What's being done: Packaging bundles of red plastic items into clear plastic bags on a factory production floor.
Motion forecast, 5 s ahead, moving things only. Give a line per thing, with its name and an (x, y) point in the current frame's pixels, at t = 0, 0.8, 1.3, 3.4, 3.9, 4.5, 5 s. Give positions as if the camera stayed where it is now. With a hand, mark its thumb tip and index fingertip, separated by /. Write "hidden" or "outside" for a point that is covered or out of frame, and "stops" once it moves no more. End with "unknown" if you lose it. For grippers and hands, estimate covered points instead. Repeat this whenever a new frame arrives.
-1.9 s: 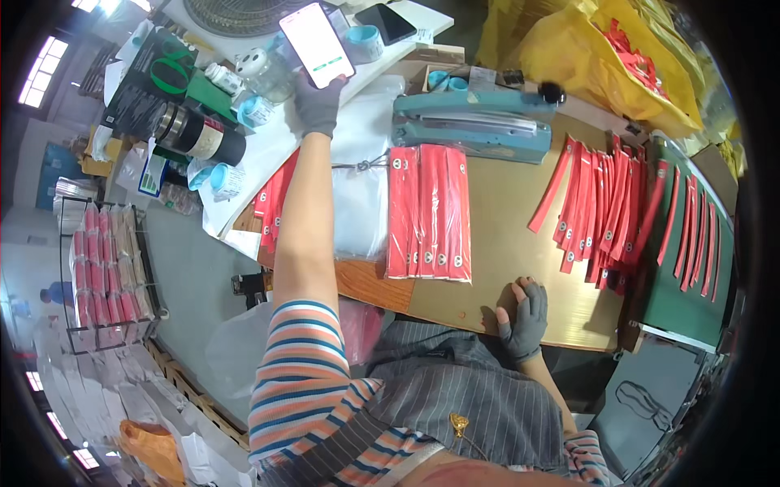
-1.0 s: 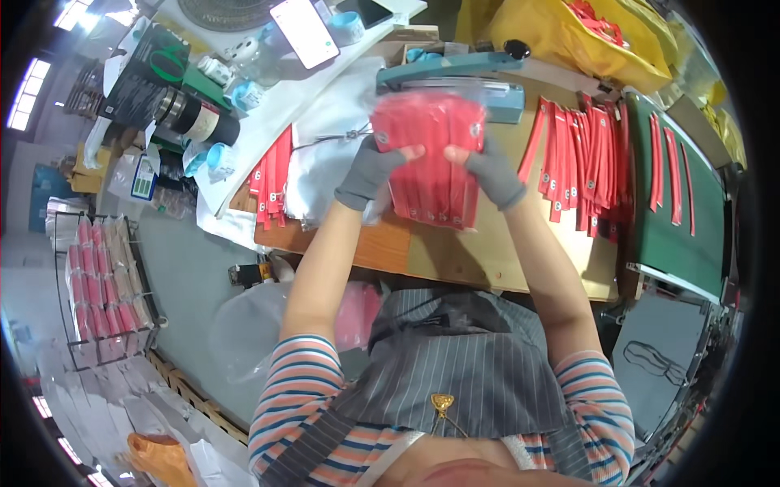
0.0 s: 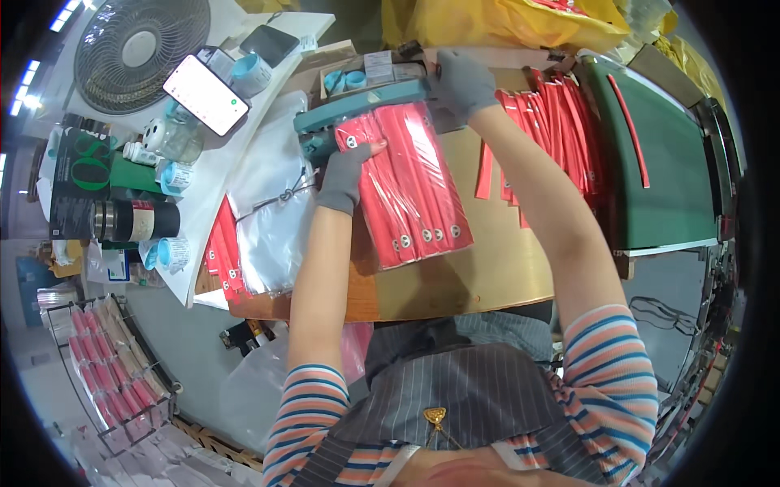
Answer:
clear bag filled with red sleeves: (405, 183) (393, 216) (388, 226) stops
teal heat sealer: (369, 110) (403, 116) stops
bundle of red sleeves: (548, 134) (537, 150) (517, 163) (473, 306) (477, 336) (515, 344) (501, 308)
small clear plastic bag: hidden hidden hidden hidden (314, 253) (510, 207) (487, 261)
left hand: (378, 148)/(378, 139) (366, 166)/(334, 147) (510, 113)/(499, 128) (260, 228)/(251, 226) (303, 224)/(320, 230) (526, 293)/(504, 297) (494, 290)/(468, 298)
right hand: (426, 61)/(435, 59) (559, 103)/(583, 109) (509, 127)/(509, 139) (452, 232)/(444, 235) (452, 260)/(427, 227) (512, 239)/(489, 209) (495, 278)/(498, 274)

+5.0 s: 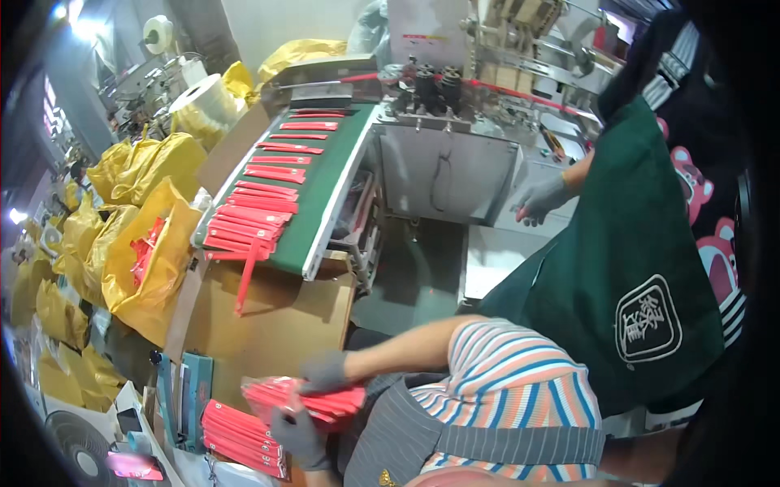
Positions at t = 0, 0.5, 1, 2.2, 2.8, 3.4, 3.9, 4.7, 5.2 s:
clear bag filled with red sleeves: (241, 438) (241, 438) (241, 438) (241, 438) (241, 438) (342, 486) outside hidden hidden
bundle of red sleeves: (305, 399) (222, 352) (234, 357) (241, 413) (239, 425) outside outside hidden hidden
small clear plastic bag: (278, 394) (222, 350) (231, 355) (239, 412) (237, 424) outside outside hidden hidden
left hand: (291, 399)/(295, 417) (183, 380)/(181, 376) (188, 375)/(195, 368) (212, 414)/(220, 415) (207, 428)/(212, 425) outside outside outside (273, 472)/(265, 474)
right hand: (299, 390)/(311, 382) (198, 316)/(190, 308) (216, 294)/(217, 292) (171, 358)/(172, 352) (171, 365)/(184, 349) (296, 479)/(289, 480) outside outside (301, 391)/(291, 398)

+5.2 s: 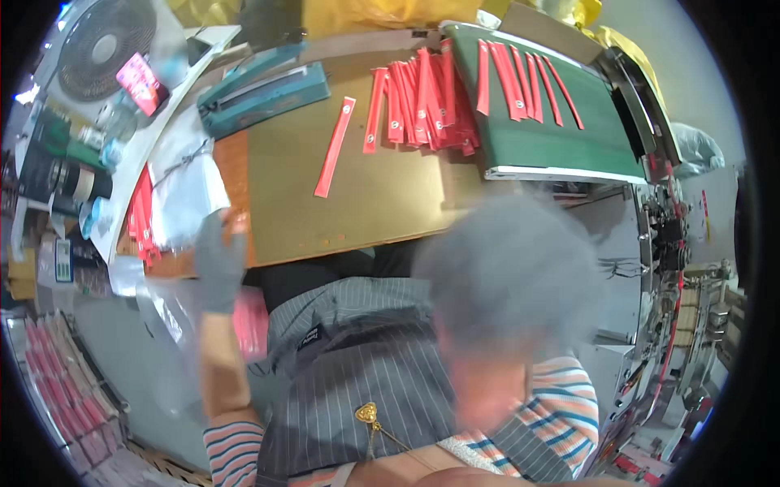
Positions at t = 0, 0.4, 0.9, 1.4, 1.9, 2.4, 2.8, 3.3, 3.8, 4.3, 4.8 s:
bundle of red sleeves: (420, 103) (420, 103) (416, 109) (384, 157) (342, 162) (298, 143) (326, 253) (324, 262) (353, 271) (351, 240) (334, 118)
small clear plastic bag: hidden hidden hidden hidden hidden hidden hidden (213, 182) (281, 175) (333, 212) (336, 117)
left hand: (243, 219)/(234, 209) (373, 154)/(366, 131) (397, 86)/(382, 92) (378, 115)/(371, 127) (348, 132)/(338, 122) (317, 185)/(302, 128) (298, 210)/(316, 199) (201, 176)/(212, 184) (323, 168)/(320, 177) (338, 232)/(320, 235) (281, 92)/(286, 104)
right hand: (489, 310)/(472, 297) (544, 91)/(559, 93) (418, 78)/(441, 93) (380, 117)/(388, 124) (354, 122)/(344, 127) (280, 174)/(298, 95) (302, 179)/(295, 193) (292, 183)/(274, 179) (340, 167)/(315, 152) (375, 214)/(384, 209) (397, 68)/(399, 65)

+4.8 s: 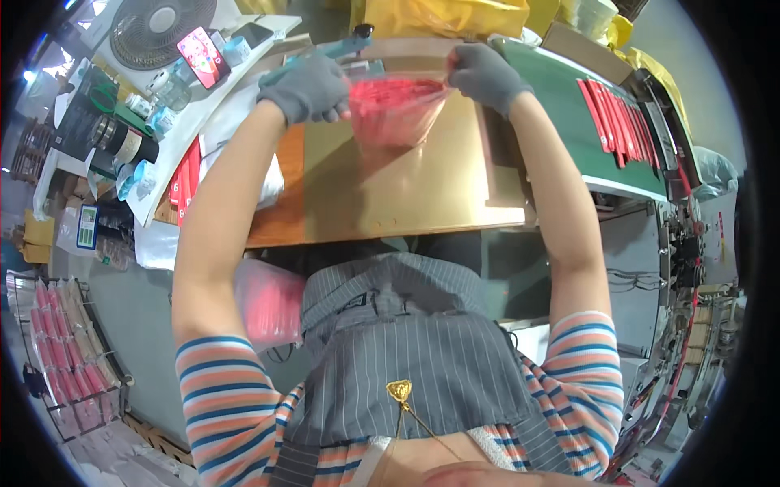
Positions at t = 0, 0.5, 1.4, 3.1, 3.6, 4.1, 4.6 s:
teal heat sealer: (347, 58) (347, 58) (314, 79) (323, 82) stops
bundle of red sleeves: (394, 110) (373, 123) (340, 137) (314, 153) stops
small clear plastic bag: (394, 110) (373, 121) (340, 135) (314, 153) stops
left hand: (347, 81)/(349, 93) (379, 73)/(383, 68) (326, 114)/(326, 115) (198, 96)/(200, 95) (188, 79)/(187, 80) (177, 63)/(173, 68) (340, 100)/(336, 95)
right hand: (449, 71)/(450, 69) (410, 99)/(424, 84) (365, 53)/(370, 52) (378, 162)/(395, 131) unknown

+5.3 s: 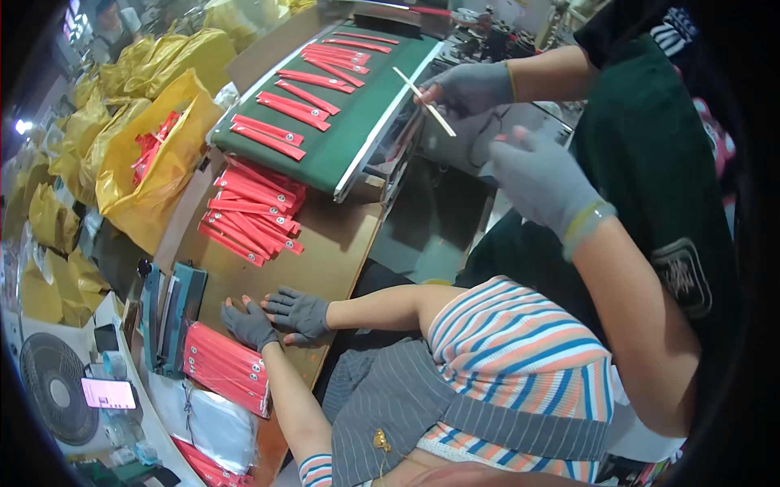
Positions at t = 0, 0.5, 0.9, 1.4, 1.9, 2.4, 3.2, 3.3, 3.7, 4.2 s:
bundle of red sleeves: (253, 209) (253, 209) (249, 234) (260, 216) (255, 219) (232, 271) (312, 361) (308, 372) (307, 380) (325, 351)
small clear plastic bag: hidden hidden hidden hidden hidden hidden hidden hidden (216, 433) (244, 380)
left hand: (243, 298)/(227, 302) (246, 301)/(231, 303) (232, 270)/(215, 276) (248, 250)/(224, 257) (224, 235)/(221, 254) (222, 266)/(206, 259) (282, 354)/(279, 340) (257, 385)/(255, 383) (202, 436)/(205, 436) (209, 378)/(219, 376)
right hand: (281, 325)/(265, 309) (249, 274)/(237, 244) (234, 205)/(245, 178) (312, 99)/(309, 81) (241, 174)/(260, 156) (228, 241)/(224, 241) (248, 351)/(249, 358) (248, 346)/(251, 351) (243, 355)/(243, 363) (257, 312)/(241, 319)

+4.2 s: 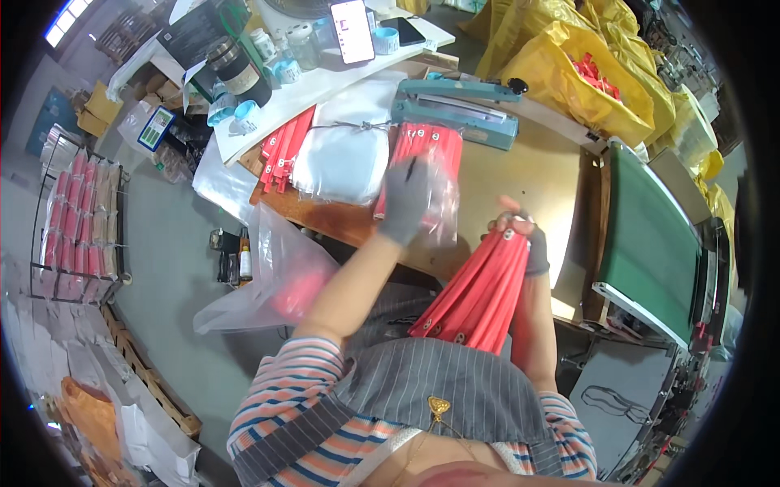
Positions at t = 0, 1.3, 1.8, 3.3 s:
teal heat sealer: (456, 111) (456, 111) (456, 111) (448, 79)
bundle of red sleeves: (478, 290) (476, 277) (542, 177) (453, 173)
small clear plastic bag: (433, 201) (474, 244) (542, 176) (454, 170)
left hand: (430, 161)/(430, 172) (488, 283)/(466, 281) (517, 129)/(510, 135) (451, 135)/(451, 139)
right hand: (514, 220)/(495, 199) (511, 275)/(515, 273) (596, 184)/(593, 180) (487, 45)/(498, 47)

